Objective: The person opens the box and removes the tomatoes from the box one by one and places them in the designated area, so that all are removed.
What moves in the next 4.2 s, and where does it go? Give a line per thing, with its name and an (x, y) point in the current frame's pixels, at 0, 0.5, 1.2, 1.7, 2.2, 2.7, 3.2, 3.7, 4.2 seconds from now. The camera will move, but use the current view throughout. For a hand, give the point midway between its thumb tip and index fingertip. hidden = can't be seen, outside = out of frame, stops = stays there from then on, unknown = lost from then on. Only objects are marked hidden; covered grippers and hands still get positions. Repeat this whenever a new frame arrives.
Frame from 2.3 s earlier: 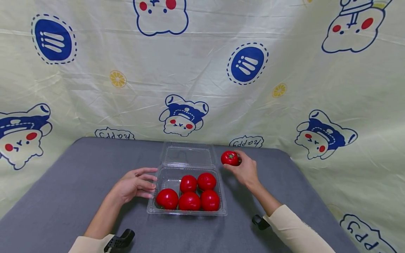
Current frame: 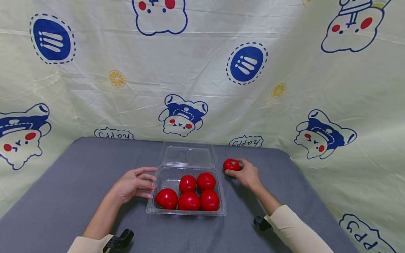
right hand: (239, 165) (239, 165) (239, 166) (241, 162) (234, 158) (226, 158) (215, 161) (202, 165) (195, 169)

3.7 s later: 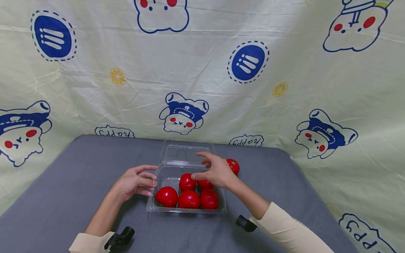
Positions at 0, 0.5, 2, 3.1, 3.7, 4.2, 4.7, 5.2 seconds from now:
right hand: (202, 164) (196, 167) (171, 187) (170, 196) stops

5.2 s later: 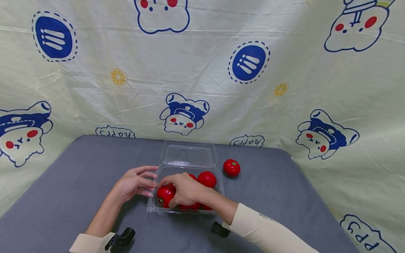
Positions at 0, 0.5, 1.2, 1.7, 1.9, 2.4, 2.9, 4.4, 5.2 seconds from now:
red tomato: (167, 195) (170, 190) (178, 179) (186, 175) (188, 175) (197, 173) (206, 172) (226, 158) (242, 157)
right hand: (171, 196) (174, 191) (184, 177) (190, 172) (192, 172) (201, 172) (210, 170) (233, 155) (249, 153)

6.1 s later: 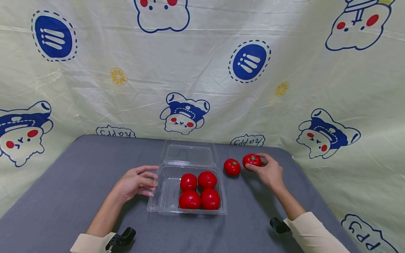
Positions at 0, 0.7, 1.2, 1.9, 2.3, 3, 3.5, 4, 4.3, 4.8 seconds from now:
right hand: (259, 158) (258, 165) (257, 166) (257, 166) (257, 166) (258, 166) (259, 163) (257, 160) (255, 158) (247, 158)

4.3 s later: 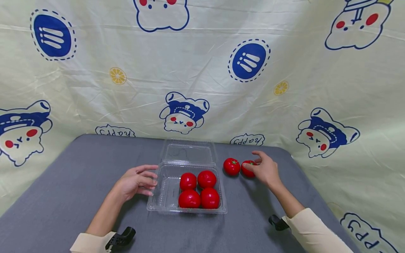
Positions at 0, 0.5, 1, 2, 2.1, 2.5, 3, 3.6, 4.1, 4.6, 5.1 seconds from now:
right hand: (255, 157) (247, 157) (237, 159) (220, 166) (218, 167) (210, 170) (200, 171) (192, 174) (191, 176) stops

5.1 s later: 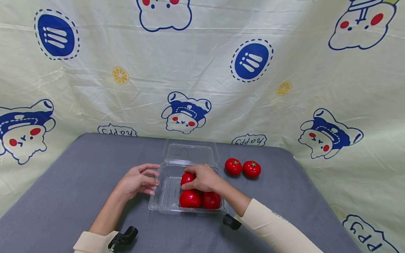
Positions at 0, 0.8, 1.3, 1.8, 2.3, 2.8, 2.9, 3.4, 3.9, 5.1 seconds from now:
red tomato: (189, 180) (189, 180) (189, 178) (189, 176) (191, 170) (195, 167) (196, 167) (200, 166) (205, 167) (224, 169)
right hand: (192, 179) (192, 178) (192, 175) (193, 172) (194, 166) (200, 164) (200, 164) (205, 162) (209, 164) (231, 167)

